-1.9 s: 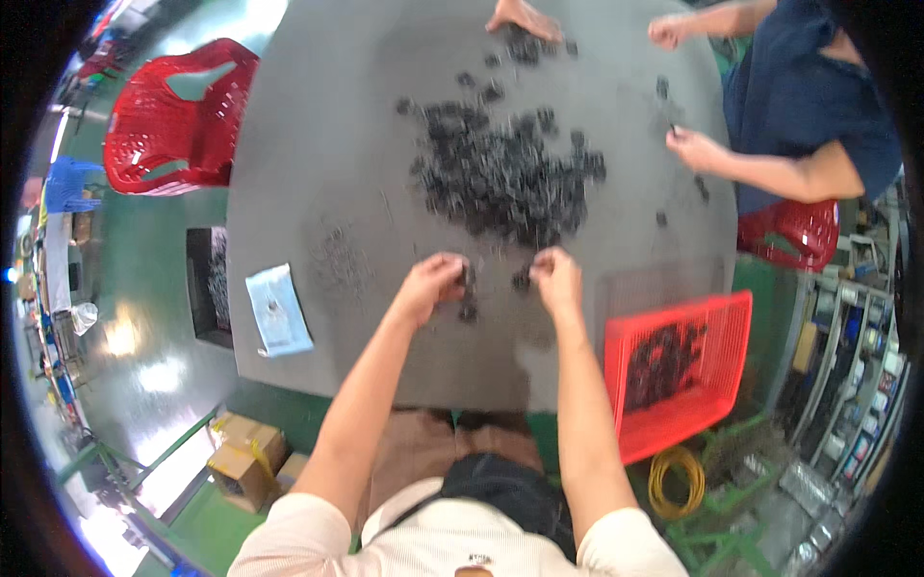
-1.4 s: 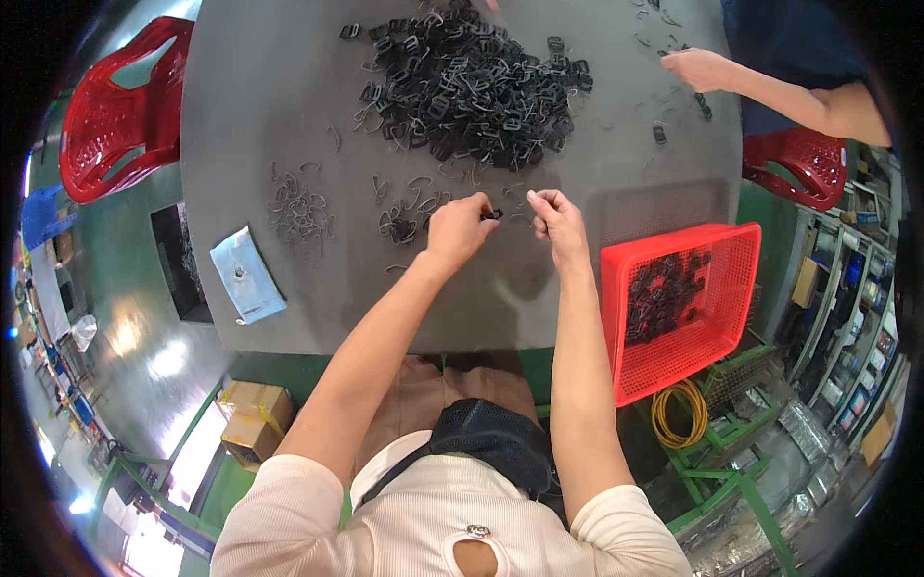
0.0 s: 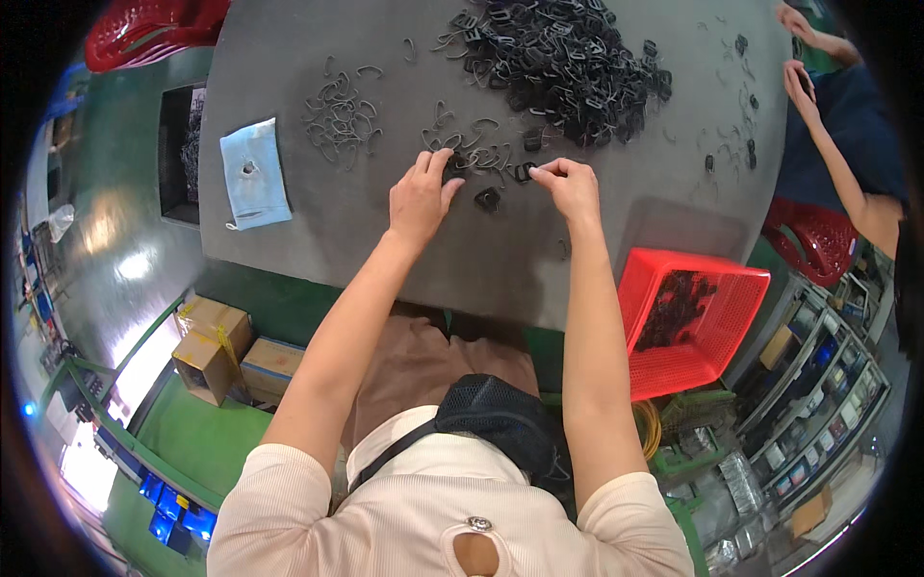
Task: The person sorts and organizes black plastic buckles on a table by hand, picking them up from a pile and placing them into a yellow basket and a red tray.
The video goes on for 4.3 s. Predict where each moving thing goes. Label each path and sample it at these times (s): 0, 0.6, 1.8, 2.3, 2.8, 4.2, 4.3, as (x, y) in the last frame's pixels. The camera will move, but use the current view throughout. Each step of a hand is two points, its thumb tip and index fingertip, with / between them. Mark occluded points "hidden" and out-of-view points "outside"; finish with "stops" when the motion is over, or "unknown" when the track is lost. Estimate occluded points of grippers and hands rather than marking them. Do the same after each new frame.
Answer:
black plastic buckle: (488, 199) (483, 200) (577, 237) (588, 206) hidden hidden hidden
black plastic buckle: (455, 162) (440, 160) (567, 210) hidden hidden hidden hidden
left hand: (456, 179)/(448, 160) (427, 159)/(430, 169) (563, 208)/(552, 203) (537, 180)/(529, 160) (692, 345)/(697, 329) (661, 277)/(646, 260) (661, 273)/(647, 257)
right hand: (534, 173)/(543, 176) (493, 202)/(494, 187) (585, 205)/(573, 205) (594, 179)/(585, 178) (661, 257)/(646, 257) (680, 256)/(671, 251) (671, 244)/(666, 236)

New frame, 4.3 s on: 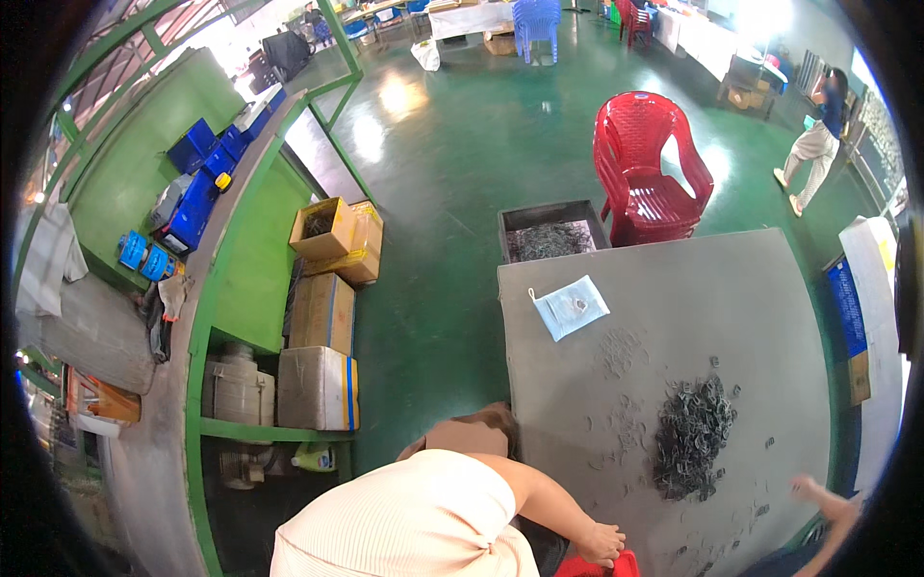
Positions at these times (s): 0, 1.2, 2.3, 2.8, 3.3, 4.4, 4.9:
small heap of wire hooks: (627, 433) (629, 411) (629, 349) hidden hidden hidden hidden
left hand: (607, 567)/(605, 557) (531, 480)/(550, 491) (622, 382)/(644, 367) (688, 368)/(705, 355) (649, 424)/(671, 402) (661, 357)/(672, 348) (667, 336)/(666, 346)
right hand: (628, 559)/(627, 555) (603, 427)/(627, 431) (702, 378)/(723, 381) (653, 444)/(674, 437) (717, 412)/(724, 407) (698, 420)/(699, 431) (706, 405)/(699, 419)

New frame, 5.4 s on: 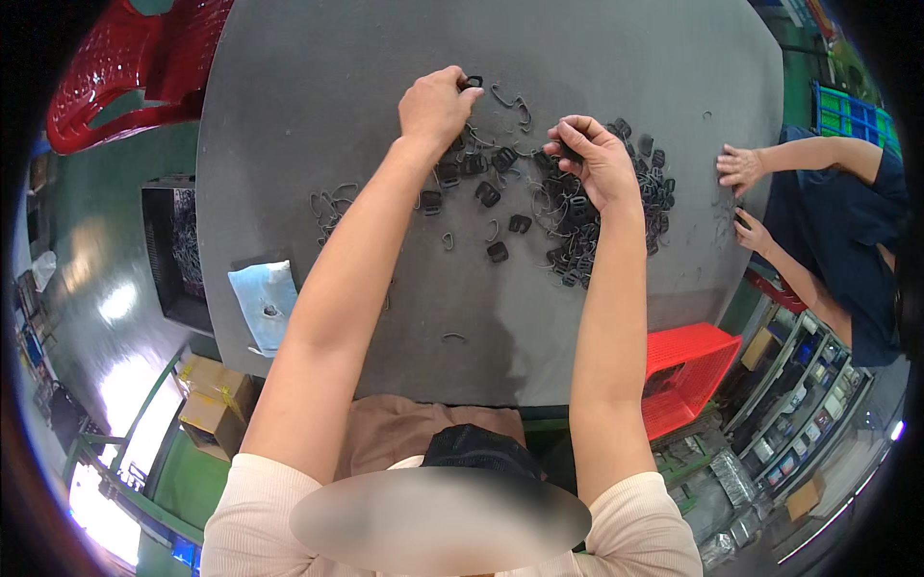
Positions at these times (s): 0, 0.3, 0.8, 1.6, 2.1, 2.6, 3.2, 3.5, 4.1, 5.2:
handful of black buckles: (471, 84) (400, 142) (399, 144) hidden hidden hidden (422, 194) (476, 165) (391, 199) (500, 246)
handful of black buckles: (569, 150) (514, 158) (510, 173) (489, 166) (484, 168) (519, 192) (524, 160) (556, 219) (523, 224) (627, 364)
black plastic buckle: (430, 202) (430, 202) (430, 202) (430, 202) (430, 202) (430, 202) (442, 173) hidden hidden hidden
left hand: (479, 89)/(457, 86) (413, 99)/(433, 113) (433, 149)/(427, 148) (466, 131)/(466, 119) (269, 167)/(264, 163) (292, 187)/(287, 174) (455, 166)/(454, 174) (483, 168)/(455, 162) (416, 165)/(409, 180) (504, 251)/(497, 241)
right hand: (559, 128)/(560, 129) (507, 153)/(521, 149) (493, 146)/(495, 149) (480, 168)/(496, 162) (458, 167)/(473, 163) (513, 165)/(507, 163) (515, 164)/(522, 160) (527, 213)/(538, 205) (514, 228)/(530, 219) (634, 358)/(627, 354)

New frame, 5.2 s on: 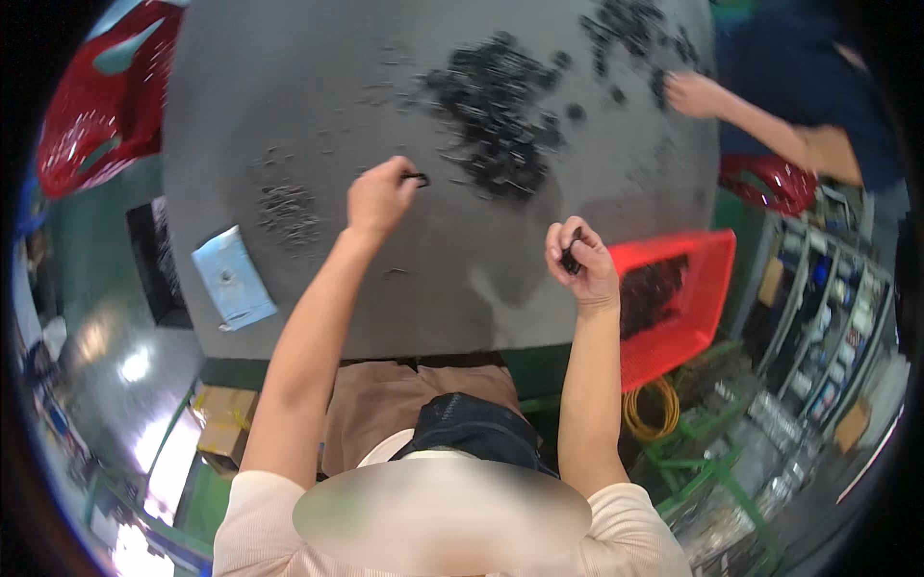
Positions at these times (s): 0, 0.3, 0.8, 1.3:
handful of black buckles: (416, 179) (626, 282) hidden hidden
left hand: (421, 182)/(413, 175) (623, 290)/(622, 270) (479, 215)/(480, 200) (497, 194)/(483, 189)
right hand: (575, 245)/(569, 247) (641, 315)/(639, 312) (545, 173)/(540, 145) (490, 203)/(492, 179)

